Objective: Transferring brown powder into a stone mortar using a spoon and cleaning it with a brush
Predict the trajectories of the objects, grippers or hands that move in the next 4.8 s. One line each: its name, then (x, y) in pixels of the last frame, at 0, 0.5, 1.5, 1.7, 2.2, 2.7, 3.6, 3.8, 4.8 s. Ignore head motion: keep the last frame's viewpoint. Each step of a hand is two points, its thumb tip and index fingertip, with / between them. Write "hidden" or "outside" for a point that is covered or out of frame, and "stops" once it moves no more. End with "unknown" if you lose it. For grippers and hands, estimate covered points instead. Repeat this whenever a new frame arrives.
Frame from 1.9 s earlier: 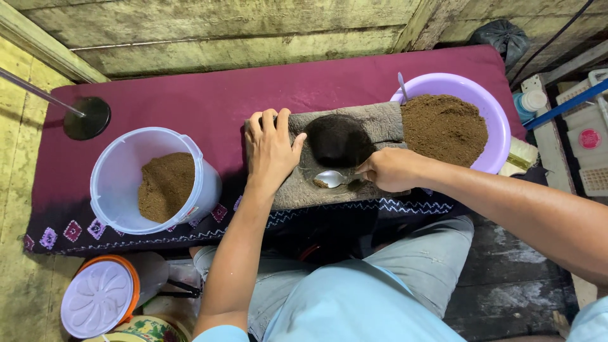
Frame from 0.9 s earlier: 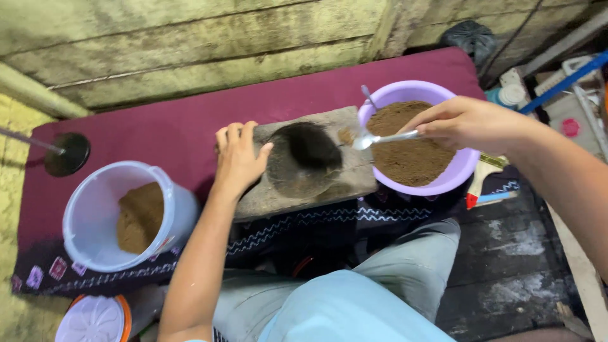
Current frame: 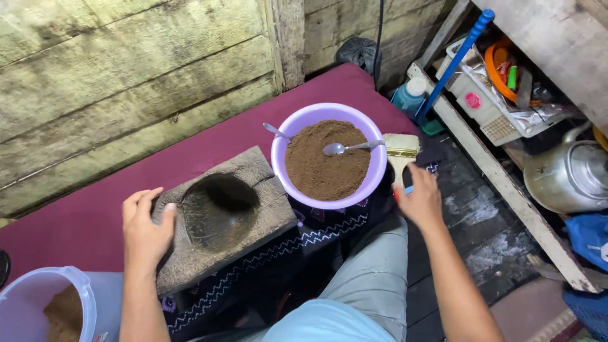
paintbrush with red-tipped handle: (400, 160) (403, 161) (416, 116) (246, 176) (202, 210) (217, 225) (210, 242) (204, 224) (203, 258)
left hand: (171, 208)/(160, 190) (221, 260)/(218, 242) (136, 223)/(132, 203) (137, 221)/(132, 200) (141, 217)/(142, 200) (148, 218)/(137, 204) (155, 233)/(133, 218) stops
right hand: (396, 186)/(409, 163) (403, 193)/(398, 176) (433, 135)/(430, 119) (266, 172)/(274, 162) (198, 201)/(205, 200) (216, 203)/(224, 205) (210, 236)/(208, 235) (203, 222)/(203, 219) (209, 256)/(208, 251)

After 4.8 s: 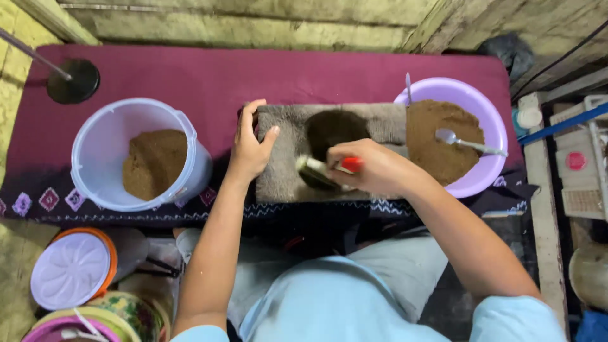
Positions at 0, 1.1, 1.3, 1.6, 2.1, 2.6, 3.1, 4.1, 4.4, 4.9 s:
paintbrush with red-tipped handle: (329, 171) (330, 155) (332, 158) (332, 160) (344, 132) (331, 129) (326, 120) (332, 138) (366, 114) (315, 134)
left hand: (276, 126)/(264, 100) (277, 128)/(265, 100) (275, 129)/(263, 101) (275, 128)/(263, 101) (280, 121)/(266, 93) stops
right hand: (332, 172)/(335, 167) (330, 154)/(339, 157) (328, 154)/(332, 157) (333, 167)/(338, 169) (333, 159)/(330, 145) (330, 149)/(323, 137) (331, 130)/(335, 127) (341, 131)/(343, 134) (361, 114)/(362, 107) (318, 138)/(322, 130)

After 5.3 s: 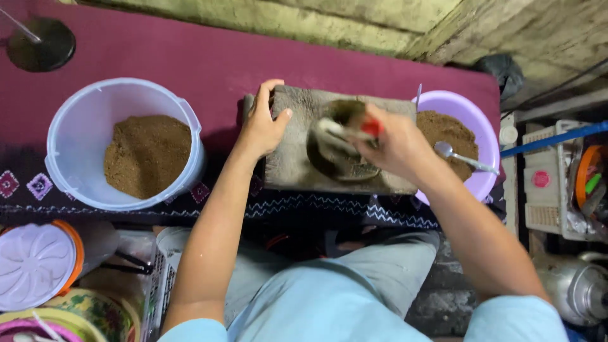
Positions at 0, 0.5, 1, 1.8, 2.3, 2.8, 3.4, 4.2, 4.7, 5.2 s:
paintbrush with red-tipped handle: (346, 136) (356, 136) (360, 140) (354, 146) (343, 137) (351, 136) (331, 144) (332, 163) (339, 137) (364, 136)
right hand: (351, 150)/(361, 132) (359, 146)/(363, 143) (359, 150)/(365, 144) (357, 151)/(363, 145) (346, 145)/(352, 142) (354, 146)/(362, 143) (328, 152)/(330, 143) (326, 170)/(330, 161) (338, 148)/(346, 141) (367, 146)/(372, 145)

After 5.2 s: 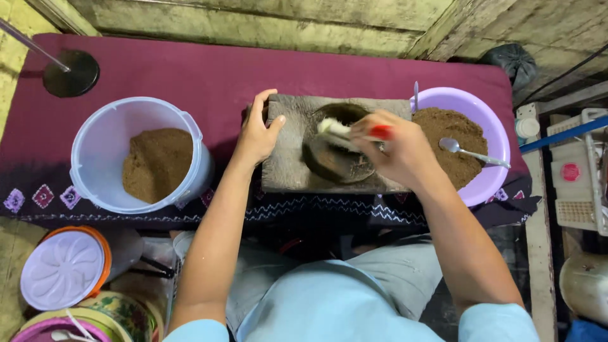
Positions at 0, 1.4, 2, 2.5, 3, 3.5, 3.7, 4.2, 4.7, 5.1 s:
metal spoon: (472, 155) (472, 155) (472, 155) (471, 155) (460, 160) (403, 165) (360, 180) (360, 167) (362, 166) (364, 174)
paintbrush with red-tipped handle: (351, 136) (562, 221) (495, 209) stops
left hand: (281, 120)/(275, 93) (277, 120)/(274, 93) (273, 120)/(267, 94) (275, 120)/(270, 94) (279, 122)/(275, 96) (285, 132)/(279, 103) (285, 131)/(280, 103) (283, 131)/(279, 103) (283, 133)/(279, 106) (283, 135)/(278, 108)
right hand: (351, 145)/(356, 144) (577, 234)/(581, 232) (508, 237)/(523, 215) (497, 168)/(508, 170) (468, 165)/(466, 152) (431, 178)/(423, 168) (368, 178)/(370, 179) (366, 175)/(372, 177) (367, 182)/(371, 183) (368, 186)/(373, 186)

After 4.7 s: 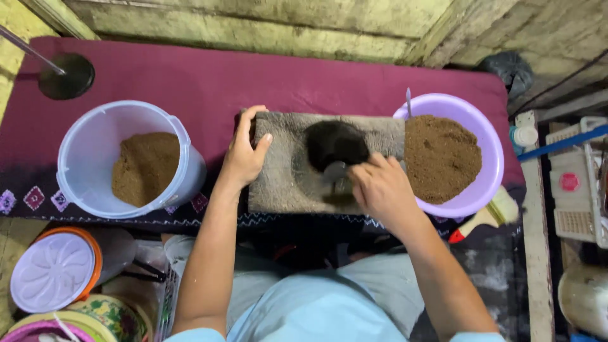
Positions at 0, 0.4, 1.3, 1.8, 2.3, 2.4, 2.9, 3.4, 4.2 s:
metal spoon: (350, 172) (350, 180) (318, 169) (319, 156) (316, 168) (319, 166) (339, 178) (342, 179) (335, 156)
right hand: (353, 188)/(357, 189) (353, 193)/(359, 193) (336, 178)/(318, 175) (334, 169)/(323, 163) (338, 174)/(322, 170) (343, 176)/(322, 170) (341, 179)/(347, 181) (341, 183)/(346, 184) (346, 164)/(337, 154)

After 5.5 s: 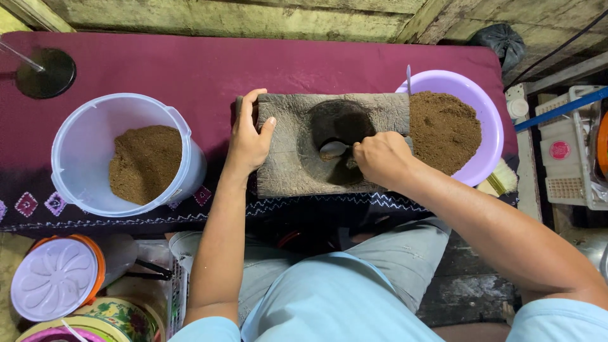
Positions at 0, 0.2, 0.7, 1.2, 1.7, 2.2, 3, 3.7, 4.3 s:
metal spoon: (351, 148) (351, 150) (353, 156) (353, 164) (349, 167) (347, 157) (501, 117) (476, 157) (485, 169)
left hand: (272, 121)/(265, 93) (272, 120)/(265, 93) (272, 120)/(266, 92) (273, 120)/(266, 91) (274, 119)/(266, 90) (275, 120)/(268, 91) (277, 121)/(270, 94) (273, 111)/(268, 85) (254, 166)/(253, 153)
right hand: (363, 152)/(370, 159) (371, 157)/(377, 161) (374, 156)/(381, 161) (368, 157)/(366, 158) (361, 157)/(355, 159) (366, 144)/(358, 148) (521, 131)/(514, 124) (491, 161)/(489, 158) (416, 179)/(422, 159)

